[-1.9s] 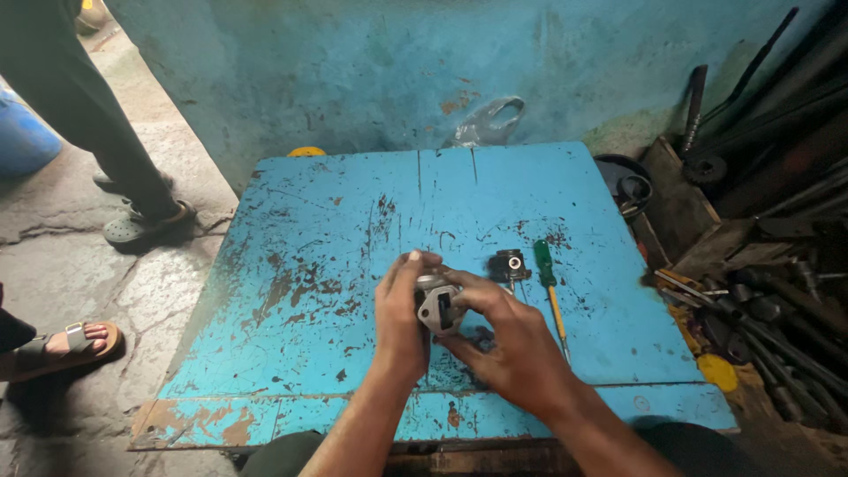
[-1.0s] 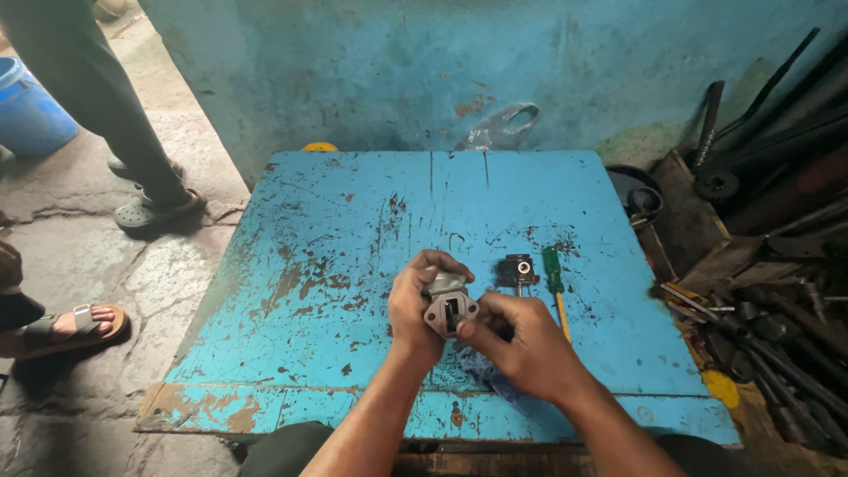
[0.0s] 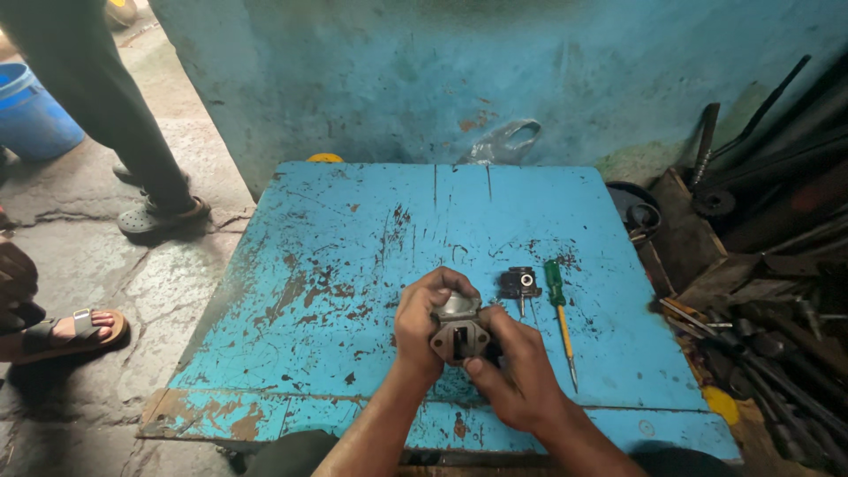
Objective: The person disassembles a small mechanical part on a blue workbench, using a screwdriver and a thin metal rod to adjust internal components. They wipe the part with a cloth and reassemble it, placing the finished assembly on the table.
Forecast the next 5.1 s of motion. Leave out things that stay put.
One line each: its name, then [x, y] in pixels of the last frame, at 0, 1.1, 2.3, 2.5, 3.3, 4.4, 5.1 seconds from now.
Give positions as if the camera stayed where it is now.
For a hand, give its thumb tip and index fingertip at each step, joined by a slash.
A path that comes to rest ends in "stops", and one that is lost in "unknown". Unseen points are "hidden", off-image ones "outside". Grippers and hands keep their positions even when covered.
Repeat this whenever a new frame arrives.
dark metal pump housing: [458, 331] [455, 327] [492, 300] [492, 302] [474, 291] [441, 297] [424, 290]
green and yellow screwdriver: [562, 319] [562, 319] [562, 319] [562, 319] [562, 319] [563, 320] [580, 273]
left hand: [438, 292]/[466, 297] [434, 288]/[459, 293] [436, 281]/[472, 263] [447, 291]/[471, 265] [453, 270]/[467, 270] [430, 265]/[438, 278] [400, 256]/[437, 265]
right hand: [465, 359]/[472, 336] [489, 318]/[475, 333] [512, 310]/[498, 311] [514, 309]/[498, 313] [481, 322]/[471, 332] [552, 319]/[577, 327] [575, 269]/[572, 270]

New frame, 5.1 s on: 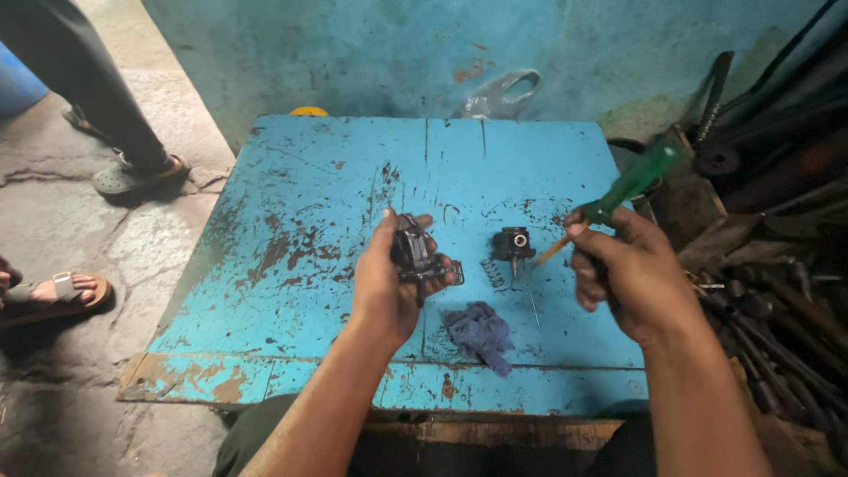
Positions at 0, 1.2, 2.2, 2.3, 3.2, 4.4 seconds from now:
dark metal pump housing: [412, 250] [437, 240] [325, 215] [322, 212] [321, 217] [329, 218]
green and yellow screwdriver: [580, 229] [496, 237] [419, 285] [416, 287] [390, 291] [391, 288]
left hand: [386, 214]/[426, 223] [388, 219]/[436, 198] [271, 198]/[323, 194] [269, 196]/[317, 191] [256, 203]/[324, 198] [279, 204]/[314, 203]
right hand: [574, 225]/[570, 227] [474, 266]/[495, 207] [436, 327]/[420, 269] [434, 330]/[417, 273] [402, 322]/[396, 284] [405, 318]/[401, 282]

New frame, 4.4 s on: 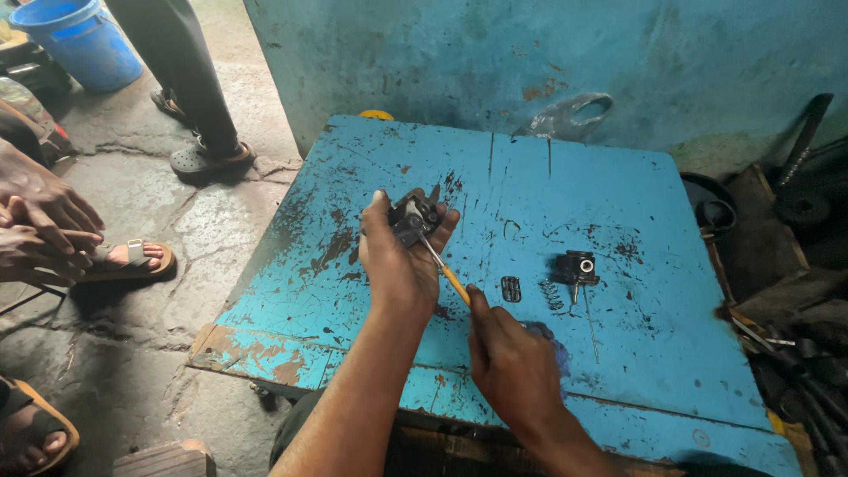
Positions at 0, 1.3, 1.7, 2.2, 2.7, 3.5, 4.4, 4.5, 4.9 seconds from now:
dark metal pump housing: [415, 217] [418, 223] [406, 220] [413, 220] [413, 223] [522, 279] [528, 259] [526, 253] [471, 226]
green and yellow screwdriver: [462, 293] [456, 299] [459, 309] [458, 300] [463, 305] [565, 271] [576, 285] [585, 274] [553, 266]
left hand: [373, 198]/[401, 201] [384, 204]/[402, 209] [352, 199]/[393, 205] [360, 196]/[400, 205] [359, 196]/[418, 205] [496, 233]/[513, 263] [552, 299]/[532, 225] [537, 281]/[517, 213] [413, 206]/[454, 202]
right hand: [473, 325]/[473, 289] [465, 339]/[465, 295] [466, 338]/[460, 312] [462, 334]/[463, 307] [468, 320]/[455, 342] [546, 279]/[540, 274] [575, 277]/[553, 272] [587, 265]/[567, 262] [551, 275]/[542, 243]

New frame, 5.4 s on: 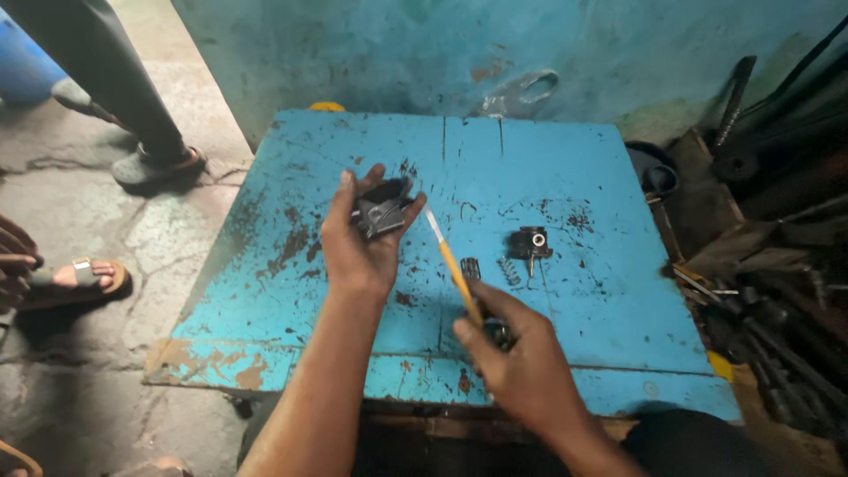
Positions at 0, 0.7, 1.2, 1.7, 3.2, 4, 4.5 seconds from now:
dark metal pump housing: [382, 209] [394, 225] [408, 230] [407, 231] [399, 232] [399, 232] [389, 225]
green and yellow screwdriver: [466, 294] [444, 301] [448, 308] [444, 313] [455, 297] [439, 317] [467, 304]
left hand: [344, 180]/[373, 176] [371, 194]/[389, 199] [395, 195]/[410, 208] [388, 197]/[402, 203] [375, 202]/[391, 204] [376, 199]/[397, 205] [353, 199]/[378, 206]
right hand: [465, 331]/[469, 286] [462, 347]/[456, 298] [460, 348]/[455, 299] [451, 348]/[450, 313] [468, 338]/[466, 296] [445, 348]/[436, 316] [470, 326]/[463, 305]

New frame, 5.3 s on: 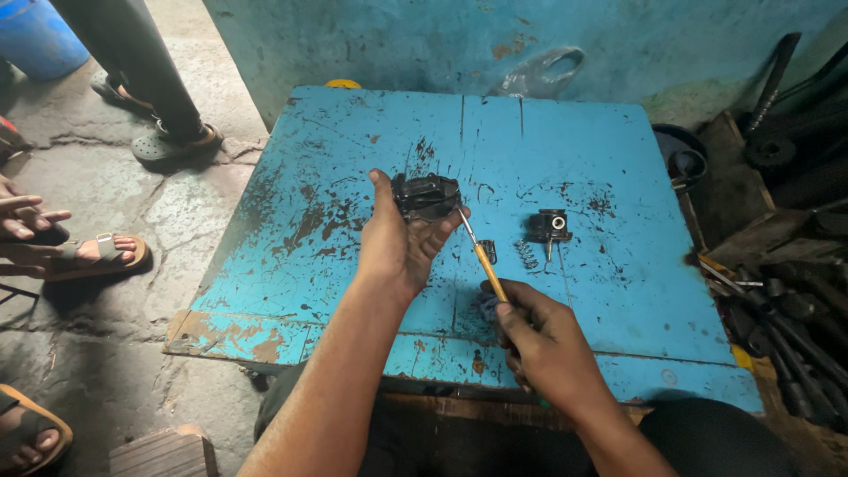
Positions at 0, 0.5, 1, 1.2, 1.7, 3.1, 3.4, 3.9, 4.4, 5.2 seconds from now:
dark metal pump housing: [425, 196] [442, 218] [434, 215] [435, 216] [433, 216] [427, 217] [428, 217] [428, 221] [429, 236] [427, 226]
green and yellow screwdriver: [497, 288] [508, 277] [522, 280] [487, 290] [515, 289] [480, 289] [481, 290] [486, 288] [498, 293] [485, 287]
left hand: [372, 174]/[435, 194] [413, 185]/[439, 191] [398, 186]/[432, 187] [396, 186]/[431, 187] [392, 188]/[430, 191] [385, 185]/[419, 188] [388, 186]/[423, 188] [399, 183]/[428, 188] [411, 193]/[435, 207] [399, 192]/[424, 202]
right hand: [498, 307]/[490, 289] [517, 298]/[499, 281] [532, 313]/[530, 273] [509, 330]/[500, 286] [524, 321]/[514, 274] [494, 326]/[490, 285] [494, 325]/[493, 285] [502, 330]/[495, 284] [520, 328]/[505, 286] [506, 325]/[492, 282]

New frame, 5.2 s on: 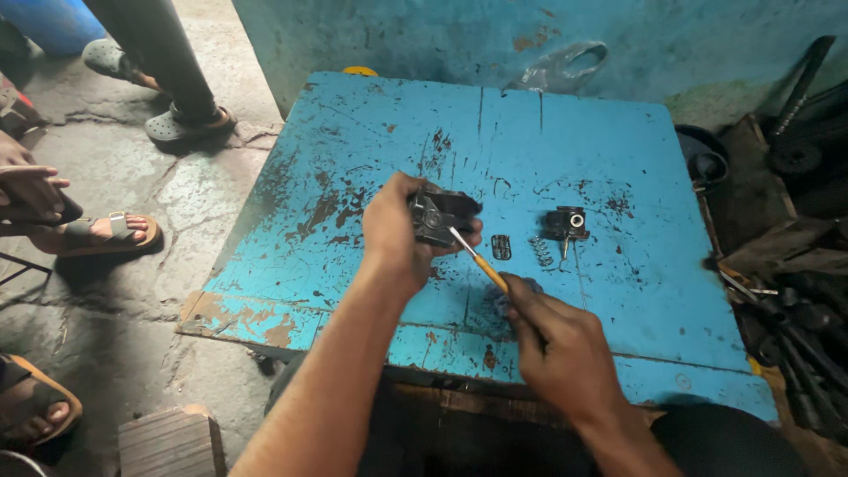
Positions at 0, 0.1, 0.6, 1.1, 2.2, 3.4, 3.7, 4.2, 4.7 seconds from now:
dark metal pump housing: [444, 217] [446, 227] [443, 216] [443, 226] [442, 224] [553, 258] [558, 261] [581, 261] [602, 260]
green and yellow screwdriver: [500, 281] [505, 288] [489, 303] [493, 292] [490, 295] [605, 275] [619, 269] [651, 274] [654, 270]
left hand: [417, 182]/[442, 193] [429, 186]/[448, 201] [415, 180]/[444, 191] [422, 187]/[446, 202] [415, 190]/[441, 198] [505, 204]/[554, 255] [521, 214]/[557, 266] [541, 229]/[585, 223] [577, 256]/[588, 243]
right hand: [519, 320]/[508, 276] [527, 321]/[515, 278] [494, 328]/[483, 304] [507, 324]/[502, 287] [498, 326]/[499, 290] [572, 281]/[584, 249] [590, 273]/[576, 275] [600, 287]/[600, 255] [594, 288]/[616, 251]

